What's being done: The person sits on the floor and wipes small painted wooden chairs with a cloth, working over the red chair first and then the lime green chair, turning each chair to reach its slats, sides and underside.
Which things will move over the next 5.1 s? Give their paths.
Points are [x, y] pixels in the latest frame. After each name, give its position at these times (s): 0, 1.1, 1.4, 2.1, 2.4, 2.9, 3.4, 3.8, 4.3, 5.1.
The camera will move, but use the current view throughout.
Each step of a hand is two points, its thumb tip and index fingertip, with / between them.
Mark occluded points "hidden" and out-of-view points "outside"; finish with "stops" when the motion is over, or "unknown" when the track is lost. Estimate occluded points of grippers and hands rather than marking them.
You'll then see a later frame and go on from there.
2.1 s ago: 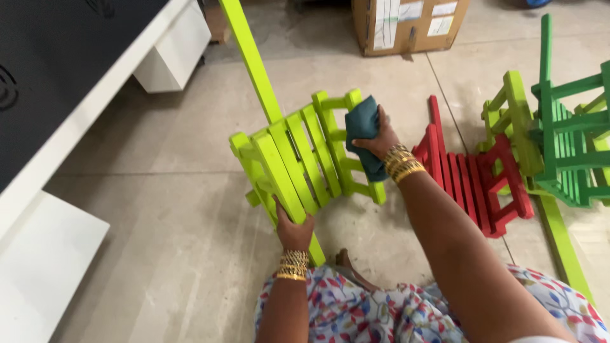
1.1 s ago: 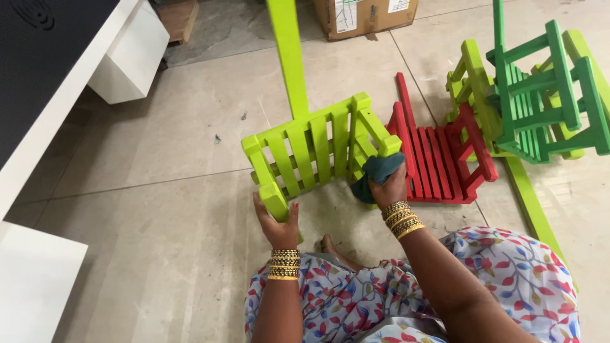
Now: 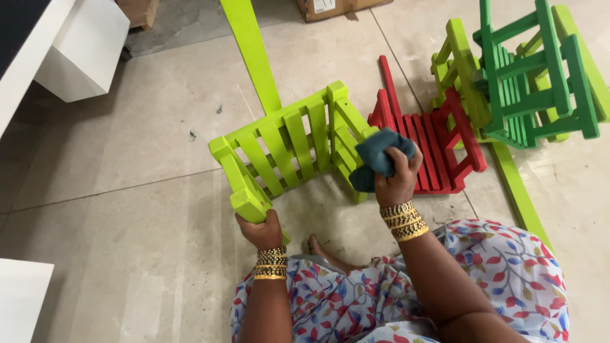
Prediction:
lime green slatted wooden chair: [288, 151] [295, 148] [298, 153] [297, 149] [299, 146] [301, 149] [299, 147] [299, 150] [297, 153] [293, 163]
dark teal cloth: [379, 154] [245, 24] [273, 25] outside outside [296, 63] [292, 78] [289, 89] [295, 81] [283, 101]
left hand: [269, 209]/[249, 200] [283, 203]/[266, 202] [285, 204]/[270, 204] [286, 202]/[270, 201] [287, 201]/[271, 198] [287, 199]/[271, 197] [285, 201]/[270, 199] stops
right hand: [382, 168]/[388, 151] outside [263, 55]/[246, 37] [242, 3]/[254, 5] [240, 26]/[248, 10] [257, 79]/[261, 72] unknown

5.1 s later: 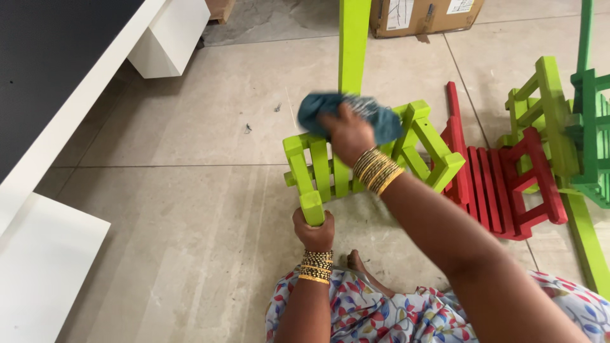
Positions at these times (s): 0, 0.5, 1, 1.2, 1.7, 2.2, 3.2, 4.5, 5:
lime green slatted wooden chair: [343, 173] [352, 159] [350, 161] [352, 158] [352, 159] [358, 151] [360, 152] [350, 155] [350, 155]
dark teal cloth: [349, 111] [393, 101] [351, 119] [386, 106] [380, 111] [335, 165] [324, 176] [358, 182] [362, 183]
right hand: [329, 131]/[317, 112] [386, 130]/[382, 114] [366, 136]/[356, 125] [384, 132]/[384, 122] [384, 135]/[373, 119] [331, 188]/[321, 165] [335, 175]/[319, 157] [372, 173]/[363, 156] [366, 183]/[370, 167]

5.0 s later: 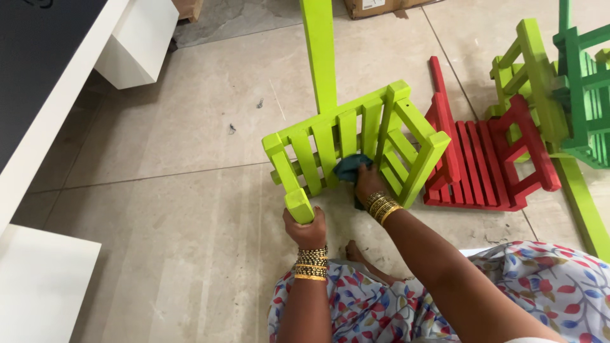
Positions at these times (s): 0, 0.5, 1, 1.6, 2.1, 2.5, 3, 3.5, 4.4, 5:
lime green slatted wooden chair: [335, 143] [335, 145] [338, 146] [336, 146] [335, 147] [335, 145] [338, 144] [333, 144] [325, 143] [306, 150]
dark teal cloth: [352, 170] [359, 158] [299, 161] [345, 196] [312, 197] [312, 191] [364, 178] [371, 161] [413, 227] [404, 228]
left hand: [316, 206]/[298, 201] [315, 206]/[299, 202] [319, 204]/[291, 194] [319, 204]/[291, 192] [314, 203]/[295, 197] [314, 203]/[297, 197] [319, 203]/[299, 196] [319, 205]/[295, 198] [303, 196]/[287, 192] [391, 164]/[339, 144]
right hand: [356, 170]/[358, 152] [365, 166]/[364, 150] [304, 179]/[295, 158] [346, 192]/[334, 180] [307, 215]/[304, 195] [311, 208]/[311, 188] [374, 175]/[367, 163] [369, 167]/[369, 155] [427, 244]/[420, 234] [387, 261]/[390, 214]

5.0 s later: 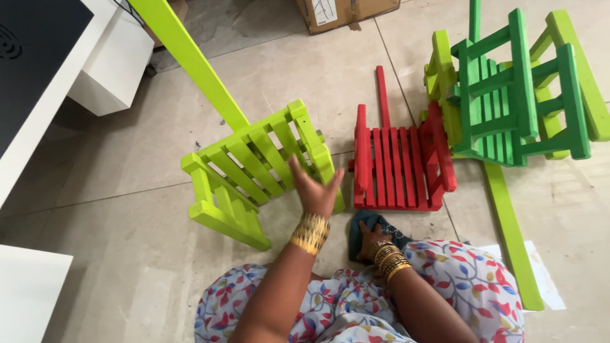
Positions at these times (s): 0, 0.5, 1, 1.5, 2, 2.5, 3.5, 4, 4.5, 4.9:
lime green slatted wooden chair: [259, 162] [255, 155] [249, 148] [238, 147] [242, 170] [256, 171] [272, 166] stops
dark teal cloth: [370, 230] [366, 227] [367, 225] [366, 223] [366, 222] [365, 224] [197, 42] [292, 171] [280, 195] [305, 191]
left hand: [340, 171]/[291, 155] [318, 162]/[291, 131] [250, 198]/[251, 161] [283, 131]/[260, 141] [221, 175]/[222, 180] [230, 172]/[229, 177] [266, 179]/[266, 174] [260, 182]/[260, 163] [257, 170]/[256, 164] [263, 170]/[262, 166]
right hand: [353, 262]/[357, 217] [347, 258]/[354, 214] [350, 256]/[356, 211] [352, 254]/[357, 208] [351, 254]/[357, 210] [363, 242]/[356, 205] [184, 16]/outside [292, 177]/[290, 161] [298, 202]/[282, 185] [322, 194]/[312, 179]

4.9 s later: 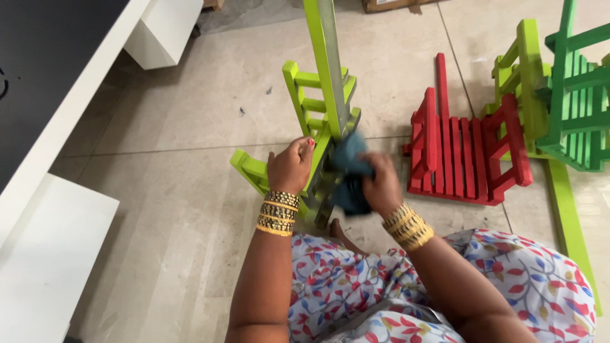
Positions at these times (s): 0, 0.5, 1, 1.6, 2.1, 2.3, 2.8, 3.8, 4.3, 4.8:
dark teal cloth: [350, 171] [341, 206] [353, 253] [331, 210] [328, 215] [342, 174] [366, 156] [350, 132] [357, 145] [332, 221]
left hand: [313, 144]/[310, 140] [315, 145]/[310, 143] [313, 146]/[309, 143] [308, 145]/[304, 144] [308, 147]/[303, 146] [308, 150]/[304, 147] [320, 166]/[306, 147] [316, 180]/[304, 159] [317, 173]/[304, 152] [319, 170]/[308, 151]
right hand: [366, 177]/[359, 160] [360, 203]/[342, 194] [349, 229]/[321, 227] [346, 207]/[321, 198] [332, 203]/[312, 196] [332, 187]/[327, 176] [375, 160]/[365, 140] [348, 142]/[341, 139] [360, 140]/[363, 125] [340, 218]/[327, 215]

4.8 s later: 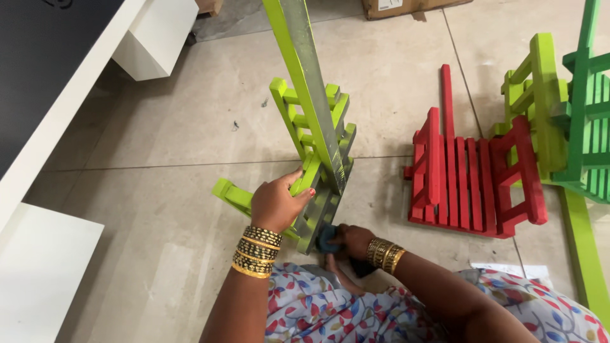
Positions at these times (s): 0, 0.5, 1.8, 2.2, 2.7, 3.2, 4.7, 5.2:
lime green slatted wooden chair: [311, 167] [312, 166] [315, 165] [318, 152] [323, 136] [310, 143] [321, 159] [321, 159]
dark teal cloth: [330, 239] [369, 120] [340, 222] [375, 247] [374, 237] [348, 247] [352, 259] [352, 261]
left hand: [314, 192]/[302, 170] [314, 193]/[303, 169] [319, 183]/[307, 164] [321, 171]/[306, 152] [327, 150]/[313, 133] [314, 152]/[300, 135] unknown
right hand: [338, 237]/[325, 232] [377, 129]/[380, 120] [327, 237]/[324, 227] [374, 266]/[365, 240] [370, 257]/[367, 229] [354, 262]/[342, 241] [363, 270]/[348, 252] [361, 271]/[348, 253]

